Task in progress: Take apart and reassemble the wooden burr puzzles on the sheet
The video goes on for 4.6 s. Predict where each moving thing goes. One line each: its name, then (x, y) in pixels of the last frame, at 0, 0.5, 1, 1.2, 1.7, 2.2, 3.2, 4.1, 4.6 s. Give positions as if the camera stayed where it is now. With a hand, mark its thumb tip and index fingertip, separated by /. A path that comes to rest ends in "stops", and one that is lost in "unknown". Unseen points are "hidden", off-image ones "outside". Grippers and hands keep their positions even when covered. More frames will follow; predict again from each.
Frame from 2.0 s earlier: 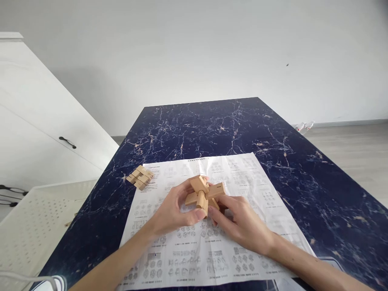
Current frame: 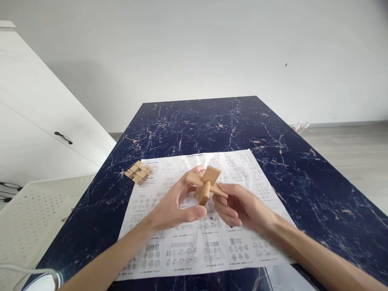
flat wooden piece with closed slot: (207, 183) (211, 175) (211, 177) (212, 176) (211, 175) (210, 177) (197, 189) stops
flat wooden piece with notched slot: (206, 186) (213, 176) (212, 181) (213, 181) (212, 179) (215, 182) (207, 187) (207, 188) (209, 191)
flat wooden piece with notched slot: (205, 192) (213, 173) (211, 177) (211, 178) (211, 177) (207, 173) (203, 195) (202, 195) (203, 199)
left hand: (208, 214)/(209, 174) (204, 185)/(208, 199) (204, 187)/(211, 196) (203, 187)/(209, 198) (202, 186)/(207, 200) (202, 188)/(201, 197) (209, 222)/(203, 174) (209, 213)/(203, 175) (214, 220)/(206, 178)
right hand: (218, 183)/(228, 207) (222, 179)/(229, 199) (218, 181)/(235, 208) (218, 181)/(238, 210) (218, 180)/(225, 196) (216, 183)/(218, 197) (207, 200)/(214, 208) (205, 203)/(206, 196) (216, 194)/(216, 198)

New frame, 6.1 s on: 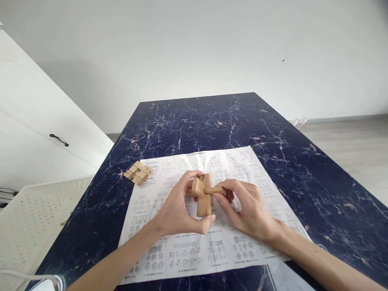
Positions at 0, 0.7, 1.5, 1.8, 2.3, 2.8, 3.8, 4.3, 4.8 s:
flat wooden piece with closed slot: (198, 188) (197, 188) (199, 189) (200, 190) (201, 189) (201, 189) (200, 189) (199, 195) (192, 200)
flat wooden piece with notched slot: (209, 191) (208, 192) (209, 193) (208, 193) (209, 193) (209, 192) (206, 191) (208, 198) (202, 201)
left hand: (212, 220)/(208, 177) (208, 220)/(207, 181) (212, 224)/(208, 179) (218, 223)/(208, 181) (219, 222)/(207, 182) (218, 222)/(206, 182) (218, 220)/(204, 183) (216, 224)/(204, 181) (212, 232)/(200, 177)
right hand: (217, 194)/(219, 196) (214, 198)/(211, 195) (215, 198)/(214, 197) (216, 197)/(213, 194) (218, 196)/(214, 194) (218, 194)/(216, 194) (216, 194)/(213, 195) (217, 201)/(211, 201) (209, 217)/(208, 194)

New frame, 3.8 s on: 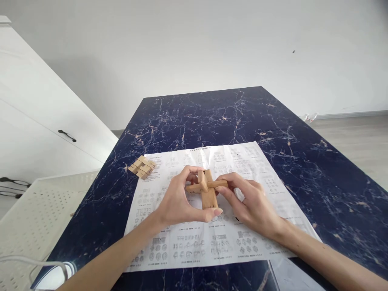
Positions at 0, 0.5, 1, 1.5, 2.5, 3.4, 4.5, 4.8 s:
flat wooden piece with closed slot: (203, 183) (202, 188) (195, 193) (213, 189) (216, 173) (216, 173) (221, 164) (217, 167)
flat wooden piece with notched slot: (210, 185) (211, 192) (205, 195) (196, 191) (204, 190) (201, 205) (214, 174) (213, 175)
flat wooden piece with notched slot: (209, 192) (207, 194) (203, 195) (200, 187) (204, 187) (200, 193) (194, 189) (196, 192)
left hand: (221, 214)/(207, 177) (219, 217)/(207, 175) (215, 225)/(204, 170) (210, 215)/(199, 165) (216, 210)/(204, 168) (202, 172)/(206, 174) (193, 174)/(191, 178) (189, 176)/(191, 178)
right hand: (219, 187)/(216, 188) (221, 195)/(214, 194) (212, 210)/(211, 188) (213, 198)/(207, 188) (218, 192)/(210, 188) (213, 210)/(211, 205) (230, 164)/(229, 165) (226, 168)/(221, 168)

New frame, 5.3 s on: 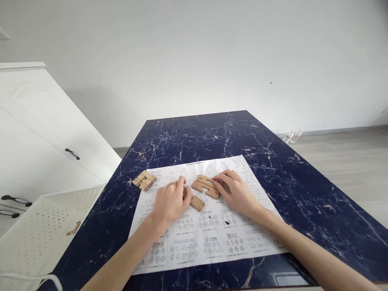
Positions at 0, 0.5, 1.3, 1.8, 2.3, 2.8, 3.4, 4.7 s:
flat wooden piece with closed slot: (207, 181) (211, 186) (188, 204) (153, 210) (145, 203) (146, 192) (143, 190) (143, 188)
flat wooden piece with notched slot: (205, 188) (206, 193) (184, 211) (148, 220) (141, 212) (142, 199) (137, 199) (137, 196)
flat wooden piece with notched slot: (193, 200) (201, 200) (179, 218) (145, 230) (136, 221) (140, 206) (131, 209) (131, 206)
pale notched wooden bar: (140, 184) (140, 184) (140, 184) (140, 184) (140, 184) (140, 184) (140, 184) (148, 180)
pale notched wooden bar: (144, 179) (144, 179) (144, 179) (144, 179) (144, 179) (144, 179) (144, 179) (152, 176)
left hand: (186, 186)/(185, 186) (208, 193)/(206, 182) (192, 211)/(188, 190) (157, 220)/(155, 196) (149, 209)/(140, 185) (153, 197)/(136, 173) (146, 208)/(118, 185) (159, 178)/(148, 163)

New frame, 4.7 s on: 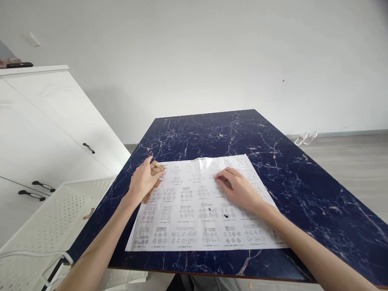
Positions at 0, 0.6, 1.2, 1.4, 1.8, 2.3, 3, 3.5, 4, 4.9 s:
pale notched wooden bar: (154, 173) (157, 170) (176, 172) (191, 183) (198, 191) (196, 187) (192, 174) (191, 172) (191, 172) (200, 178)
pale notched wooden bar: (157, 169) (160, 167) (180, 168) (196, 179) (205, 189) (205, 188) (205, 179) stops
pale notched wooden bar: (159, 166) (163, 164) (184, 165) (201, 176) (211, 186) (212, 186) (227, 174) (220, 165) (216, 169) (201, 182)
left hand: (164, 171)/(154, 157) (166, 168)/(158, 155) (186, 172)/(181, 154) (204, 187)/(200, 164) (215, 203)/(211, 173) (205, 201)/(201, 179) (197, 180)/(197, 167) (195, 175)/(195, 164) (194, 174)/(194, 164) (204, 191)/(202, 168)
right hand: (220, 179)/(216, 181) (220, 180)/(216, 181) (218, 183)/(211, 181) (218, 181)/(211, 179) (213, 186)/(207, 178) (210, 199)/(207, 180) (226, 164)/(224, 183) (221, 164)/(220, 174) (221, 169)/(210, 166) (205, 188)/(205, 182)

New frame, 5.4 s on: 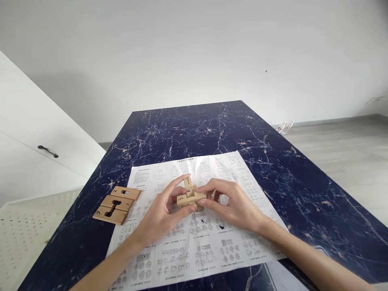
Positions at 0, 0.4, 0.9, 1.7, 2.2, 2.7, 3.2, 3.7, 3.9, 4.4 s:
pale notched wooden bar: (189, 191) (190, 192) (190, 194) (189, 195) (190, 198) (191, 199) (190, 198) (177, 186) (179, 186) (188, 196)
pale notched wooden bar: (192, 198) (191, 202) (192, 201) (191, 202) (191, 203) (192, 203) (191, 203) (179, 189) (180, 191) (190, 201)
left hand: (195, 205)/(190, 175) (197, 208)/(192, 178) (191, 200)/(193, 180) (196, 207)/(195, 180) (194, 207)/(197, 188) (199, 213)/(196, 184) (200, 214)/(195, 182) (185, 192)/(176, 171) (187, 196)/(178, 172) (198, 208)/(191, 179)
right hand: (199, 202)/(195, 194) (198, 203)/(198, 201) (199, 206)/(199, 204) (199, 207)/(198, 203) (199, 208)/(199, 207) (198, 205)/(200, 203) (198, 203)/(198, 200) (202, 194)/(202, 188) (202, 194)/(202, 188) (199, 203)/(195, 196)

